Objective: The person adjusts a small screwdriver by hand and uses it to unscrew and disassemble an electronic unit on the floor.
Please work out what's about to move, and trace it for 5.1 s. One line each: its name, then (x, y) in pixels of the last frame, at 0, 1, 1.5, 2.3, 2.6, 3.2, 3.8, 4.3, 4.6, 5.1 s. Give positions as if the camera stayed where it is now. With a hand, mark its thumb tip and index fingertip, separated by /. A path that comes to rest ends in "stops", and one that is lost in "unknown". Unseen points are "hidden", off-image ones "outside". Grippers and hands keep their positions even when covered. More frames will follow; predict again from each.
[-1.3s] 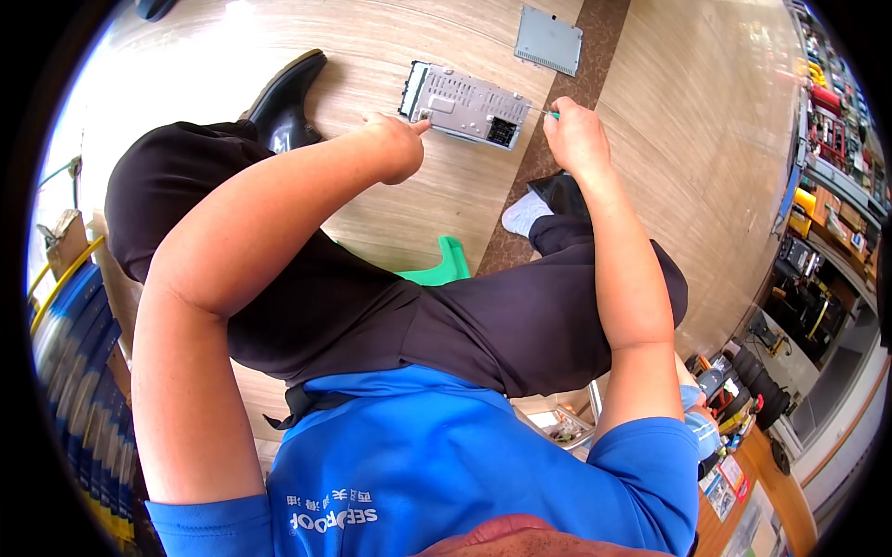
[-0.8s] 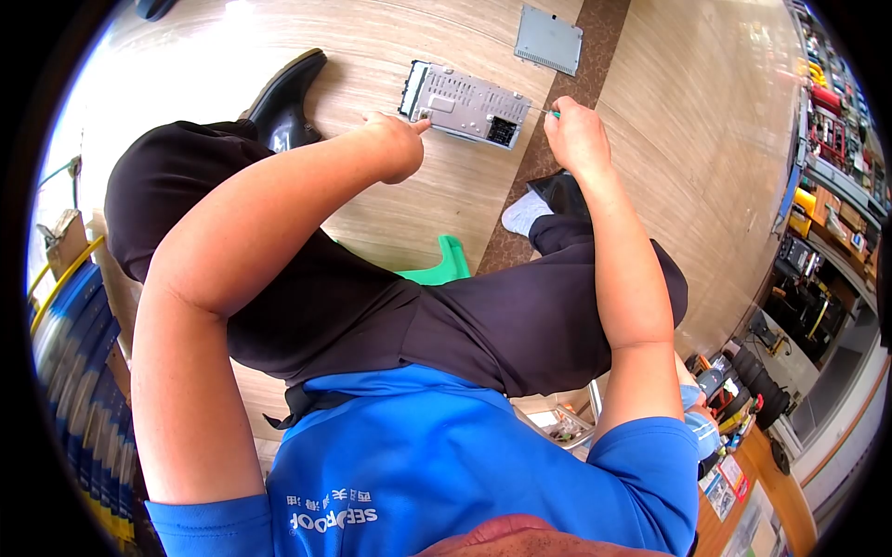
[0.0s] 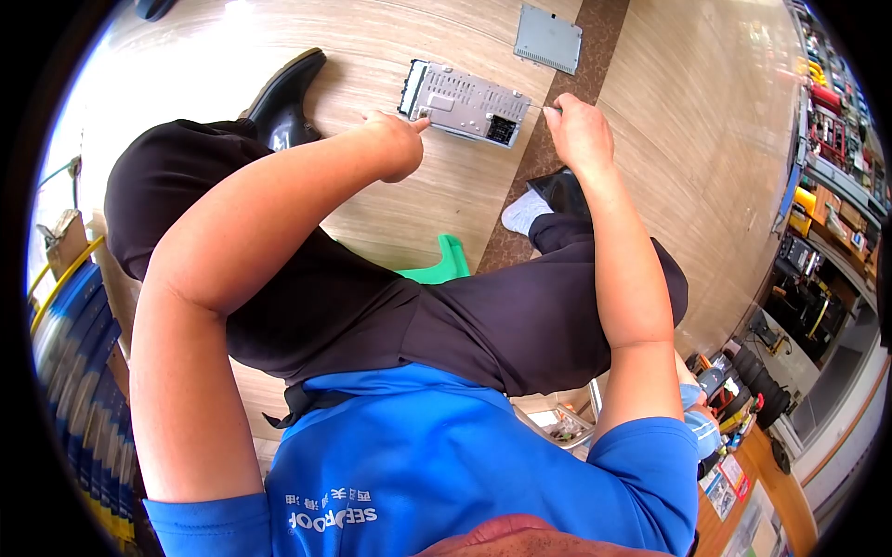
small green-handled screwdriver: (556, 110) (557, 108) (557, 109) (556, 107) (555, 108) (559, 108) (529, 115) (520, 115) (516, 125) (531, 110)
left hand: (391, 172)/(401, 152) (390, 175)/(396, 151) (383, 181)/(390, 154) (387, 177)/(395, 151) (388, 176)/(395, 151) (388, 176)/(395, 151) (454, 125)/(471, 96) (460, 117)/(458, 109) (460, 112)/(458, 104) (480, 101)/(478, 108)
right hand: (549, 111)/(561, 108) (549, 109)/(562, 103) (551, 110)/(563, 101) (551, 111)/(563, 105) (553, 113)/(564, 101) (559, 110)/(570, 107) (525, 117)/(533, 111) (521, 121)/(526, 111) (520, 130)/(524, 119) (520, 119)/(518, 106)

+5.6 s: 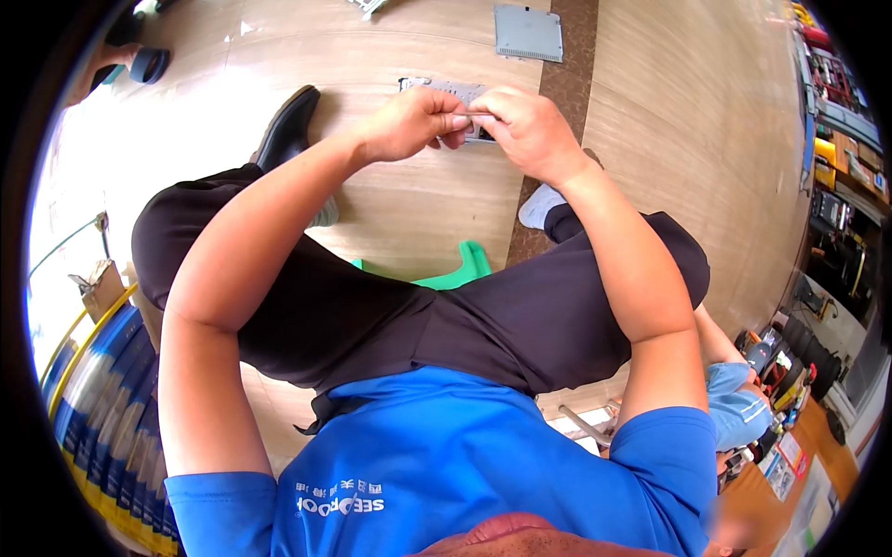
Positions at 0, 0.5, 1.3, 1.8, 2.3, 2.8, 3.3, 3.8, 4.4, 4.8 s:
small green-handled screwdriver: (492, 116) (511, 101) (511, 81) (509, 81) (507, 83) (508, 83) (527, 97) (517, 91) (518, 90) (530, 96)
left hand: (464, 121)/(463, 135) (476, 98)/(476, 121) (484, 81)/(482, 96) (478, 77)/(483, 92) (475, 74)/(479, 96) (474, 76)/(479, 99) (392, 158)/(401, 148) (383, 163)/(396, 147) (383, 165)/(396, 148) (385, 161)/(401, 143)
right hand: (475, 122)/(472, 115) (487, 102)/(478, 90) (491, 85)/(492, 78) (490, 84)/(488, 76) (486, 85)/(486, 76) (488, 85)/(490, 79) (521, 104)/(526, 104) (513, 100)/(521, 96) (512, 99)/(521, 96) (510, 99)/(517, 107)

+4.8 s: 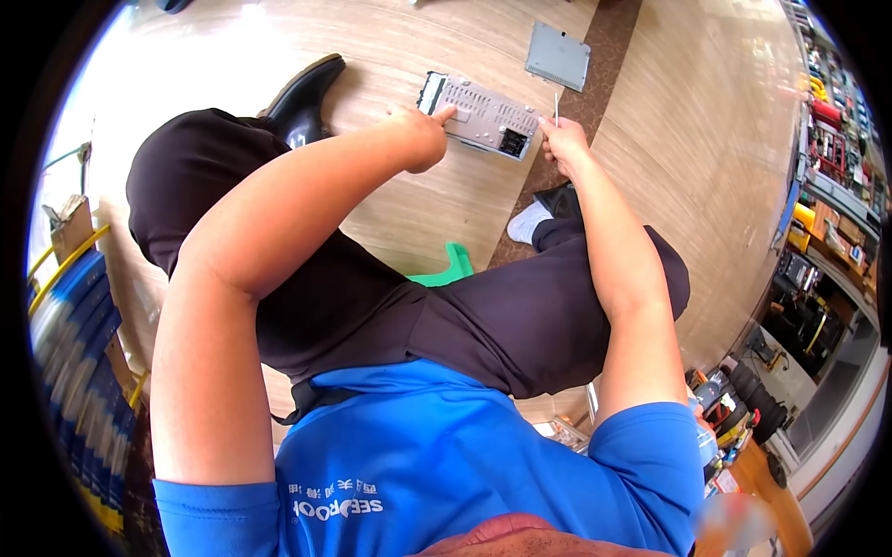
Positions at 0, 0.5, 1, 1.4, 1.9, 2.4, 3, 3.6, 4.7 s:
small green-handled screwdriver: (556, 120) (553, 123) (544, 117) (545, 118) (554, 118) (544, 141) (549, 116) (554, 115) (592, 131)
right hand: (537, 117)/(541, 127) (543, 117)/(537, 131) (539, 121)/(546, 120) (540, 123)/(546, 122) (539, 118)/(543, 122) (540, 117)/(533, 131) (542, 122)/(547, 119) (541, 117)/(545, 123) (587, 133)/(591, 126)

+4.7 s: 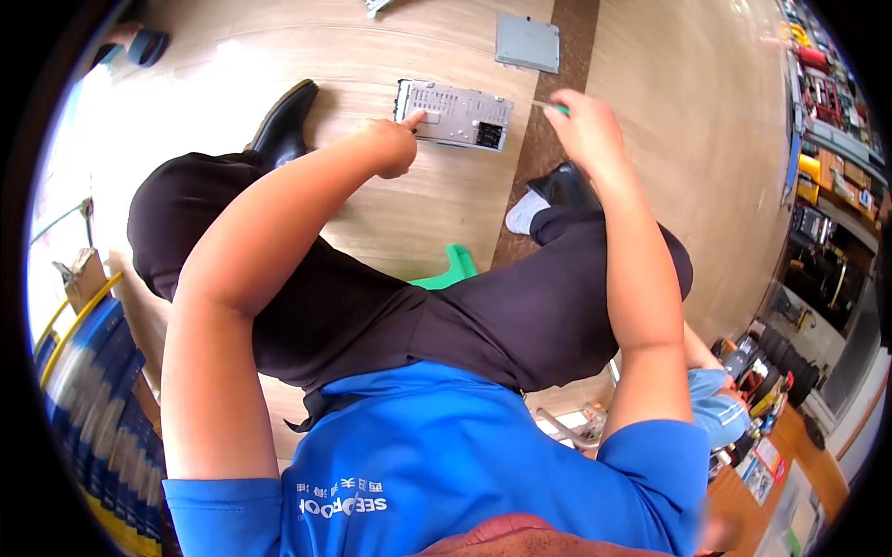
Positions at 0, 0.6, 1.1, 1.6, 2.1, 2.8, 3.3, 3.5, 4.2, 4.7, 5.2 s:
small green-handled screwdriver: (559, 109) (539, 108) (537, 109) (536, 108) (537, 110) (535, 114) (533, 115) (533, 116) (532, 115) (533, 106) (535, 106)
right hand: (554, 112)/(558, 104) (541, 111)/(542, 109) (534, 112)/(541, 110) (534, 113)/(542, 111) (535, 114)/(543, 114) (533, 119)/(543, 120) (534, 121)/(543, 120) (533, 120)/(542, 120) (532, 122)/(540, 122) (531, 109)/(542, 107) (532, 106)/(546, 104)

